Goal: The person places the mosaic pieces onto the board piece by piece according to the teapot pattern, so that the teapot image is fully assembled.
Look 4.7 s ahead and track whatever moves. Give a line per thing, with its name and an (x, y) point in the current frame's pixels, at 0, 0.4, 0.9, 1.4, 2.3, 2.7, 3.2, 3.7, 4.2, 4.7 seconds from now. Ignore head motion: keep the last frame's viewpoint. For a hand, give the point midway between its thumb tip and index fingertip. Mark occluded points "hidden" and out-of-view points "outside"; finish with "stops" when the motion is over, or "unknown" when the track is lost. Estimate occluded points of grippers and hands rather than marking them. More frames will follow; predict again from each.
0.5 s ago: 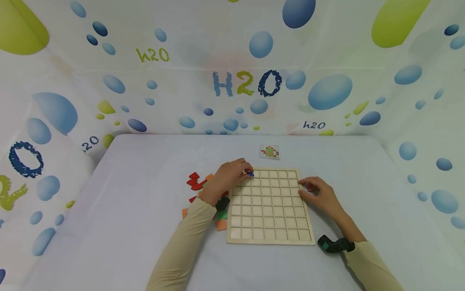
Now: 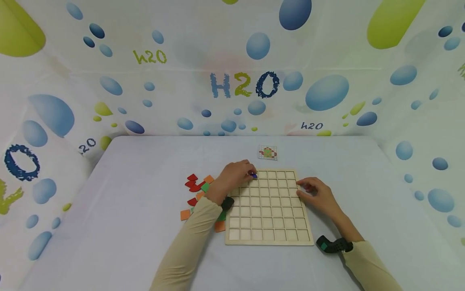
blue semicircle tile: (254, 176) (258, 175) (263, 176) stops
left hand: (249, 177) (253, 176) (257, 176) (259, 176) (258, 177) (257, 176) (252, 176) (240, 178) (226, 184) (218, 194)

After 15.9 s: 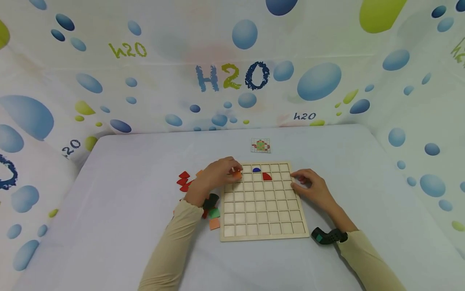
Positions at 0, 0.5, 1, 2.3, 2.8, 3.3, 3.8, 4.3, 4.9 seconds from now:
orange square tile: (238, 175) (248, 177) (255, 178) stops
left hand: (235, 175) (246, 178) (250, 179) (251, 179) (243, 176) (230, 174) (216, 171) (210, 173) (209, 174)

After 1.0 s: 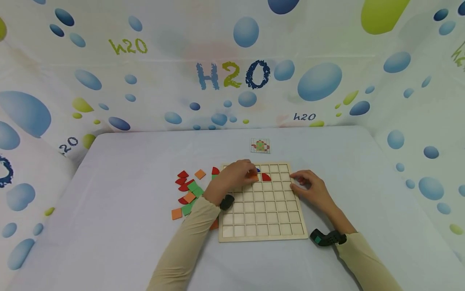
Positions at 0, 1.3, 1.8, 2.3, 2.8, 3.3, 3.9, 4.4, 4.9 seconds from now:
left hand: (250, 179) (250, 178) (243, 176) (229, 173) (216, 170) (209, 172) (208, 173) (210, 173) (216, 173)

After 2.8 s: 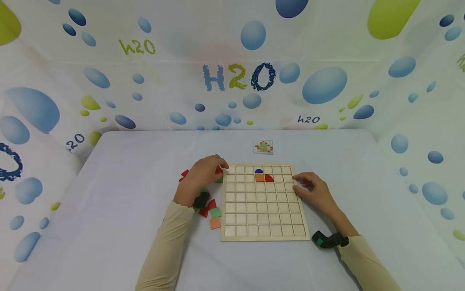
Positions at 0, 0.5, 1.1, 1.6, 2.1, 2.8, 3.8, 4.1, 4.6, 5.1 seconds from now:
red quarter-circle tile: (219, 171) (219, 171) (217, 172) (217, 171) (222, 171) (231, 174) (246, 177) (248, 178) stops
left hand: (219, 171) (213, 172) (211, 173) (213, 173) (219, 174) (228, 177) (243, 179) stops

